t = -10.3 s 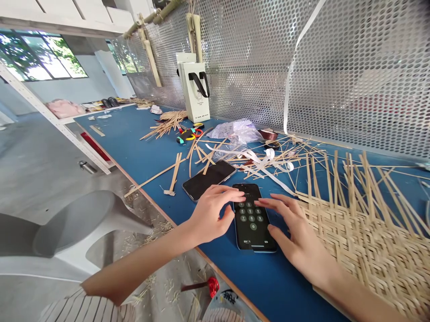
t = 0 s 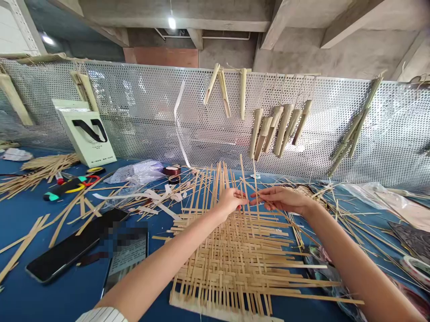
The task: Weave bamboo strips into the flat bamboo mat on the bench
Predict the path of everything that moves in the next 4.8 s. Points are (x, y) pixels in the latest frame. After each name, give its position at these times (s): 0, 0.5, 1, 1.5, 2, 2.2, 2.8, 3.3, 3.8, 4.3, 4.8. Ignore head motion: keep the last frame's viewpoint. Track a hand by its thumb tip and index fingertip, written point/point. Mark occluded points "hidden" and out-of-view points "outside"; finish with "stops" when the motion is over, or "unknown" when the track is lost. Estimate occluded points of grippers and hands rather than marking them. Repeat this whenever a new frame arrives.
thin bamboo strip: (270, 202) (270, 197) (274, 198) (276, 199) (274, 198) (273, 190) (275, 189) (274, 187) stops
left hand: (251, 201)/(247, 198) (254, 198)/(248, 196) (253, 198)/(247, 194) (254, 198)/(248, 191) (257, 195)/(250, 186) (260, 193)/(253, 184) (261, 189)/(255, 167) (246, 184)/(246, 174) (249, 187)/(244, 169) (249, 185)/(247, 184) (250, 185)/(246, 180)
right hand: (261, 197)/(253, 196) (264, 191)/(257, 190) (269, 194)/(264, 195) (265, 198)/(257, 194) (266, 195)/(262, 195) (269, 191)/(260, 188) (273, 187)/(271, 194) stops

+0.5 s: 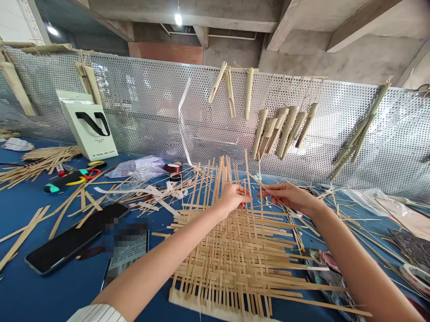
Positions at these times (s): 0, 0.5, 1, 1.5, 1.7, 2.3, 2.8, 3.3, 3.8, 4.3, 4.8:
thin bamboo strip: (273, 199) (277, 199) (279, 200) (278, 199) (277, 191) (281, 190) (280, 188) (277, 188) stops
left hand: (257, 199)/(251, 196) (256, 199)/(250, 194) (257, 198)/(251, 192) (261, 196)/(254, 187) (265, 194)/(258, 184) (266, 190)/(261, 167) (251, 184)/(251, 174) (254, 187)/(248, 169) (254, 185)/(252, 184) (256, 185)/(251, 180) (256, 186)/(252, 179)
right hand: (267, 192)/(260, 191) (273, 196)/(266, 196) (268, 199)/(260, 195) (269, 196)/(265, 196) (273, 192)/(264, 188) (279, 188)/(275, 196) (279, 188)/(277, 196) (277, 189)/(275, 197) (277, 187)/(274, 195) (276, 187)/(275, 196) (276, 188)/(272, 190)

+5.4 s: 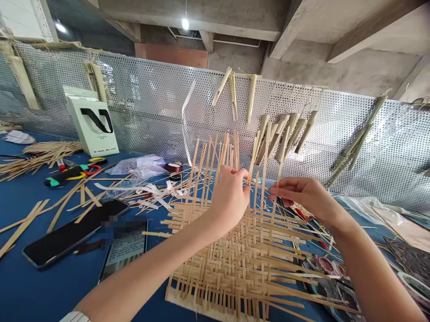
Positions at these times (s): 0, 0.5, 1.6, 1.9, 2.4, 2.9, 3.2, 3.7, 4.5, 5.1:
thin bamboo strip: (273, 191) (272, 190) (270, 189) (269, 190) (267, 189) (269, 189) (268, 188) (267, 188) (263, 188) (262, 189)
left hand: (247, 187)/(249, 181) (249, 186)/(247, 182) (237, 186)/(236, 171) (236, 185)/(237, 180) (239, 184)/(237, 177) (246, 184)/(238, 165) (248, 185)/(245, 175) (244, 184)/(247, 175) (246, 184)/(251, 178) (243, 185)/(247, 178)
right hand: (273, 190)/(270, 193) (273, 190)/(270, 194) (272, 189)/(269, 194) (272, 189)/(268, 194) (270, 190)/(268, 193) (273, 189)/(270, 192) (272, 189)/(270, 192) (269, 190)/(267, 192) (264, 195)/(266, 200) (264, 194)/(264, 197)

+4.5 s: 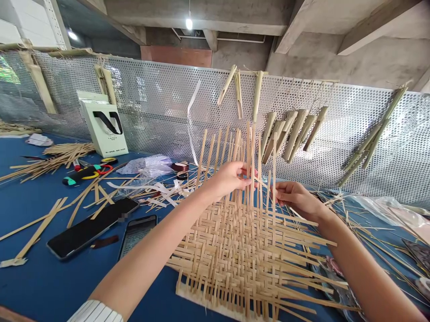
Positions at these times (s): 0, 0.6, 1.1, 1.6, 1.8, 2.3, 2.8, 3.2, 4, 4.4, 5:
thin bamboo strip: (270, 187) (269, 187) (269, 186) (270, 186) (269, 186) (269, 187) (267, 186) (267, 185) (255, 179) (255, 177) (255, 176)
left hand: (253, 183)/(258, 176) (250, 184)/(254, 177) (252, 184)/(253, 174) (249, 184)/(254, 175) (248, 183)/(253, 176) (250, 185)/(256, 175) (250, 185)/(258, 175) (251, 185)/(258, 176) (249, 184)/(250, 163) (250, 184)/(246, 156) (242, 175)/(246, 166)
right hand: (272, 194)/(273, 199) (271, 193)/(271, 196) (275, 192)/(272, 195) (278, 191)/(272, 189) (280, 192)/(274, 189) (276, 192)/(273, 188) (276, 193)/(275, 187) (278, 188)/(273, 189) (249, 183)/(247, 178) (247, 177)/(247, 176) (247, 177)/(249, 177)

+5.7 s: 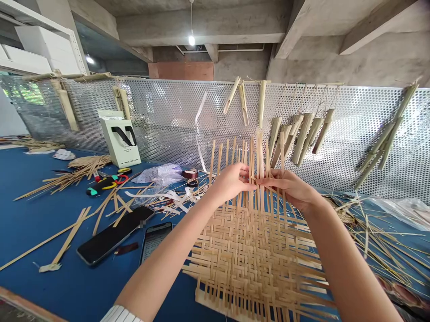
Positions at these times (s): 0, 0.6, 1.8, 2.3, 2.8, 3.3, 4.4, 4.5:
left hand: (257, 188)/(252, 173) (251, 196)/(256, 187) (253, 196)/(253, 188) (254, 196)/(255, 190) (257, 191)/(252, 188) (254, 190)/(253, 188) (255, 197)/(255, 189) (256, 198)/(255, 189)

